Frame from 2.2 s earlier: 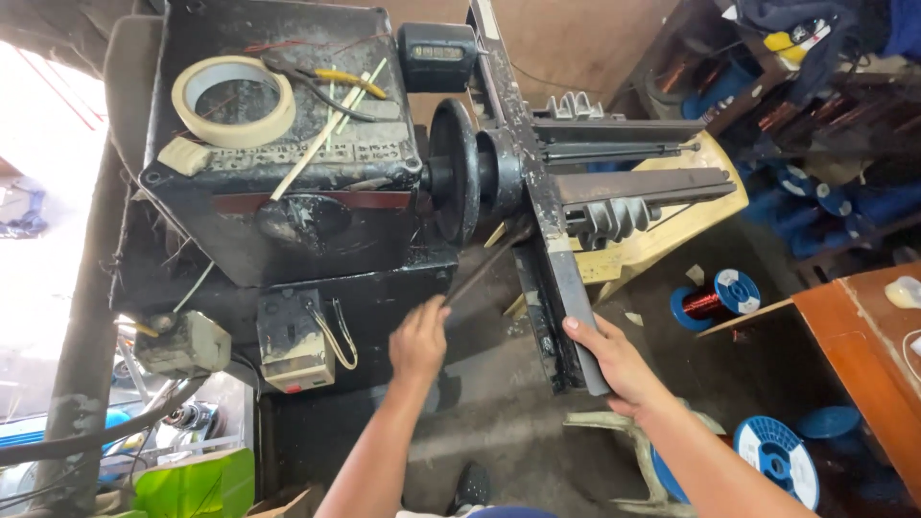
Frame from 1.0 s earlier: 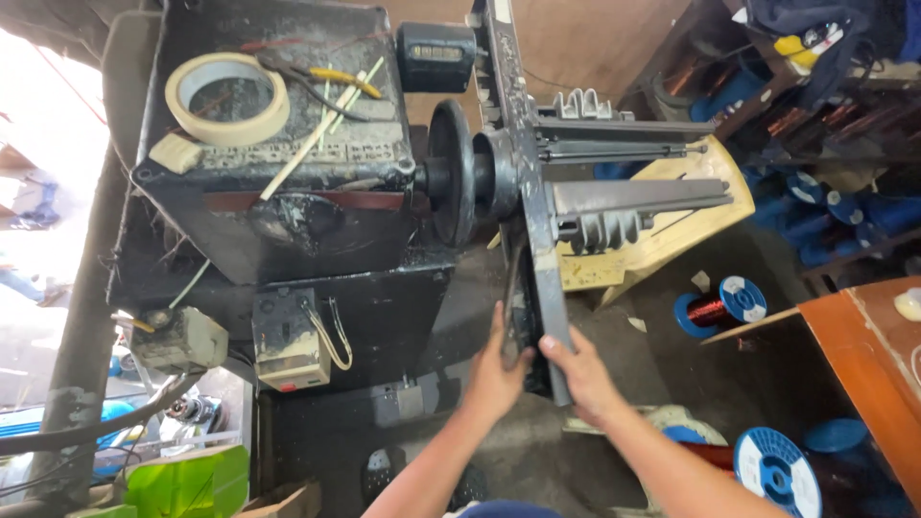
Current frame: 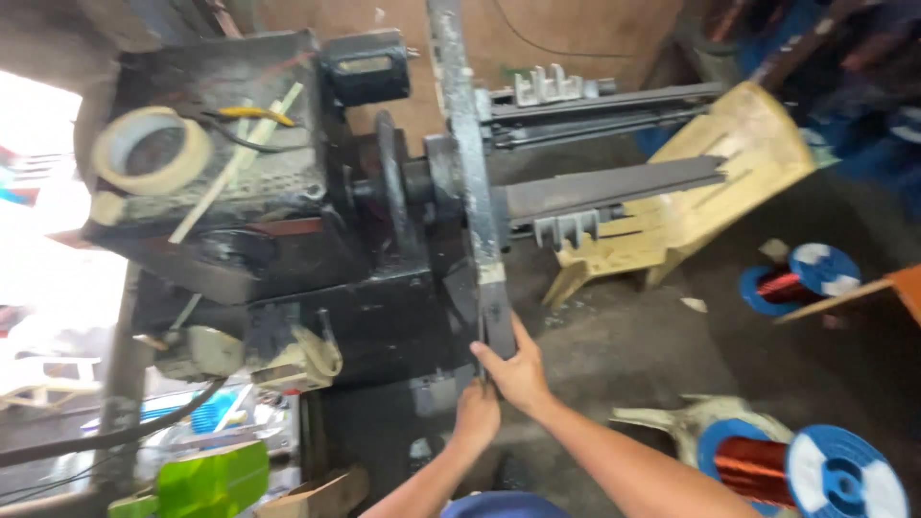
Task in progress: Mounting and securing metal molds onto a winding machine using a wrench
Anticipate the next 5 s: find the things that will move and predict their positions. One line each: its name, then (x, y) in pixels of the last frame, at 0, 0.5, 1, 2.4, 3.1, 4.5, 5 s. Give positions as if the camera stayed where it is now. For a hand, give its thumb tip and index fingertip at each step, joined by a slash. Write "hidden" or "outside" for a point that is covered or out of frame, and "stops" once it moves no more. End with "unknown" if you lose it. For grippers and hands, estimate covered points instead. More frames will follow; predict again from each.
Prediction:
large open-end steel wrench: (479, 338) (436, 327) (453, 323) (429, 322) (610, 243) (604, 280) (598, 282)
rotating metal winding arm with molds: (479, 194) (483, 194) (472, 203) (491, 212) (460, 189) (467, 187) (468, 185)
left hand: (490, 377)/(498, 382) (417, 382)/(437, 385) (425, 371)/(429, 334) (427, 408)/(419, 368) (567, 321)/(561, 305) (551, 344)/(546, 331) (551, 344)/(547, 331)
right hand: (478, 344)/(497, 305) (495, 338)/(504, 307) (559, 322)/(551, 334) (539, 362)/(523, 332) (635, 184)/(624, 192) (635, 163)/(617, 159) (634, 155)/(618, 156)

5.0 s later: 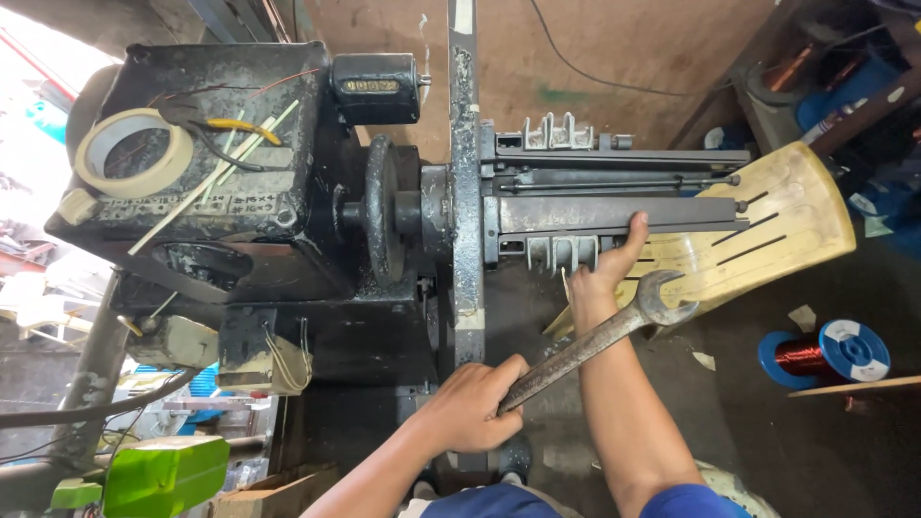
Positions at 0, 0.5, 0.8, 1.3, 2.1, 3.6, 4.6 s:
large open-end steel wrench: (578, 351) (449, 337) (417, 356) (420, 363) (432, 362) (432, 339) (431, 334)
rotating metal winding arm with molds: (466, 216) (472, 213) (474, 217) (456, 235) (487, 224) (475, 222) (472, 223)
left hand: (516, 409)/(514, 394) (429, 407)/(431, 353) (398, 411)/(405, 365) (406, 392)/(420, 348) (426, 360)/(440, 328) (417, 388)/(425, 344) (411, 394)/(417, 355)
right hand: (643, 217)/(630, 209) (591, 290)/(584, 280) (468, 429)/(480, 379) (488, 422)/(481, 379) (528, 414)/(512, 418) (500, 423)/(478, 403) (490, 424)/(469, 401)

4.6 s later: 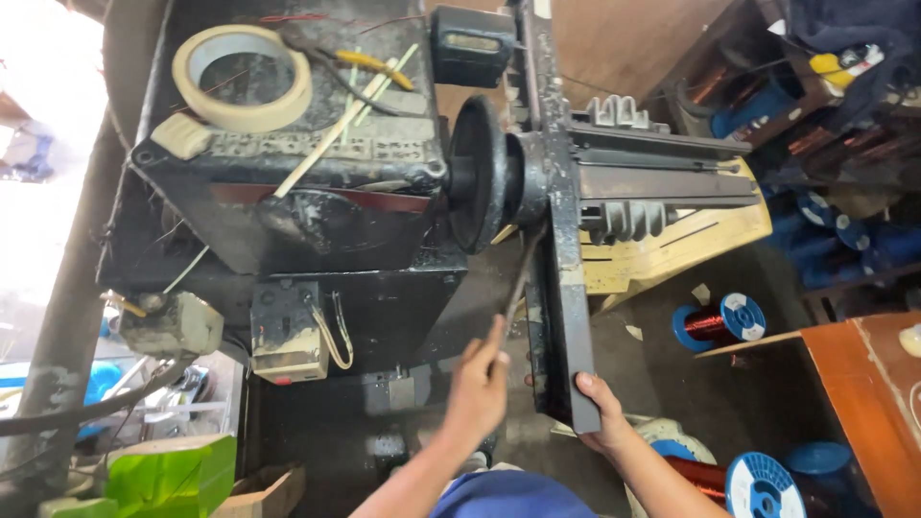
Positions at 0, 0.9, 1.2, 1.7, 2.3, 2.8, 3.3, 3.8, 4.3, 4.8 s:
large open-end steel wrench: (515, 295) (517, 294) (514, 327) (528, 325) (547, 307) (541, 309) (521, 293) (481, 330) (450, 360) (500, 328)
rotating metal winding arm with molds: (561, 187) (561, 184) (562, 182) (566, 185) (562, 179) (564, 185) (556, 195) (527, 185) (578, 140) (710, 186)
left hand: (500, 353)/(498, 316) (504, 356)/(501, 314) (504, 376)/(513, 352) (527, 364)/(521, 321) (554, 330)/(538, 284) (542, 341)/(533, 297) (512, 338)/(510, 299) (479, 378)/(471, 352) (444, 405)/(451, 406) (488, 371)/(485, 334)
right hand: (580, 374)/(540, 359) (574, 373)/(537, 361) (574, 374)/(536, 367) (594, 372)/(565, 369) (591, 371)/(566, 389) (576, 371)/(547, 383) (551, 360)/(532, 359) (533, 376)/(520, 327) (586, 238)/(576, 247) (783, 145)/(706, 133)

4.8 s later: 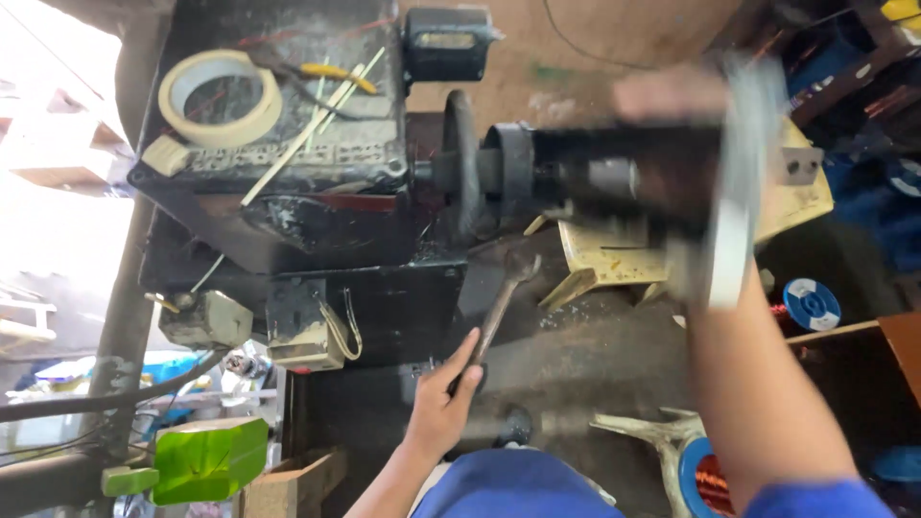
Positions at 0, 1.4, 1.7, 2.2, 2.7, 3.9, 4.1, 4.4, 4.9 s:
large open-end steel wrench: (488, 328) (523, 321) (529, 336) (529, 348) (527, 346) (516, 357) (528, 348) (518, 352) (498, 341)
rotating metal winding arm with molds: (662, 180) (561, 182) (544, 186) (549, 183) (549, 178) (533, 176) (538, 172) (530, 172) (529, 186)
left hand: (475, 370)/(473, 334) (537, 350)/(515, 301) (584, 433)/(519, 331) (586, 405)/(525, 343) (592, 399)/(526, 343) (572, 413)/(531, 391) (586, 402)/(553, 361) (576, 409)/(545, 393) (517, 395)/(494, 418)
right hand: (733, 131)/(655, 124) (589, 370)/(570, 355) (563, 374)/(550, 317) (574, 372)/(559, 299) (582, 372)/(559, 297) (546, 361)/(541, 309) (558, 365)/(547, 303) (558, 368)/(546, 306) (545, 371)/(540, 307)

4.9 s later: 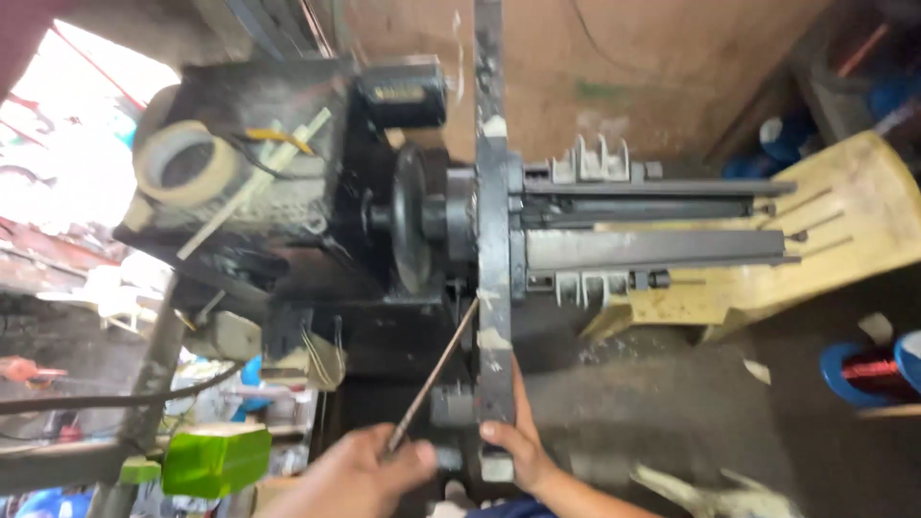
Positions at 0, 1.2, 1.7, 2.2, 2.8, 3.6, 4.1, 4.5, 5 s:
large open-end steel wrench: (426, 386) (462, 342) (465, 299) (466, 341) (430, 377) (645, 330) (601, 373) (576, 358) (552, 351)
rotating metal winding arm with molds: (494, 223) (351, 261) (353, 264) (364, 269) (476, 228) (505, 213) (493, 210) (495, 204) (499, 204)
left hand: (435, 444)/(405, 465) (431, 378)/(449, 348) (434, 328)/(450, 301) (436, 383)/(453, 347) (426, 462)/(447, 404) (605, 434)/(605, 366) (563, 429)/(575, 390) (549, 414)/(549, 375) (534, 411)/(529, 372)
right hand: (487, 420)/(505, 348) (511, 384)/(496, 368) (512, 400)/(490, 379) (514, 400)/(492, 378) (569, 392)/(541, 397) (657, 212)/(651, 210) (634, 248)/(615, 247) (621, 232)/(621, 232) (629, 219)/(618, 237)

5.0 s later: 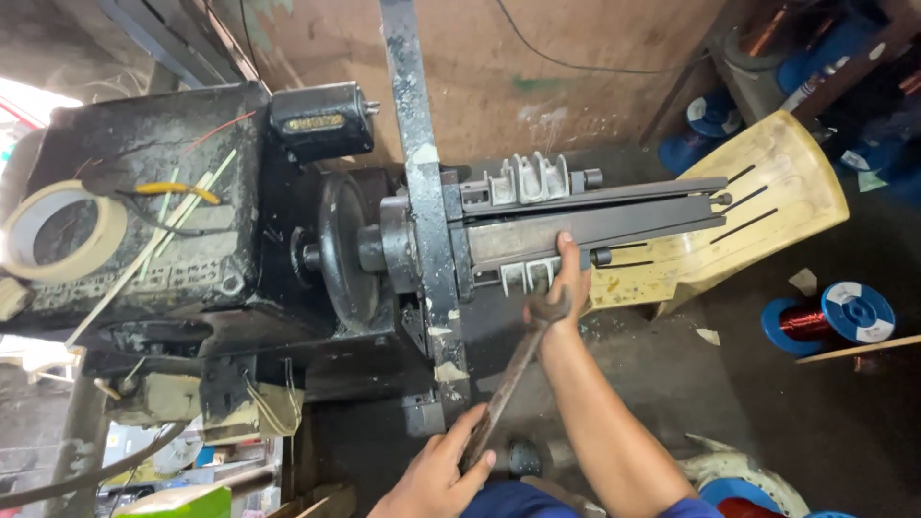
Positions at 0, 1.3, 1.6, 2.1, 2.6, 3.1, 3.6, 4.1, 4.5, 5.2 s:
large open-end steel wrench: (508, 381) (178, 136) hidden hidden hidden hidden hidden hidden hidden hidden
left hand: (496, 450)/(488, 405) (209, 211)/(172, 198) (290, 245)/(261, 181) outside outside outside outside outside outside outside
right hand: (567, 240)/(559, 256) (609, 356)/(599, 350) (631, 479)/(633, 462) outside outside outside outside unknown

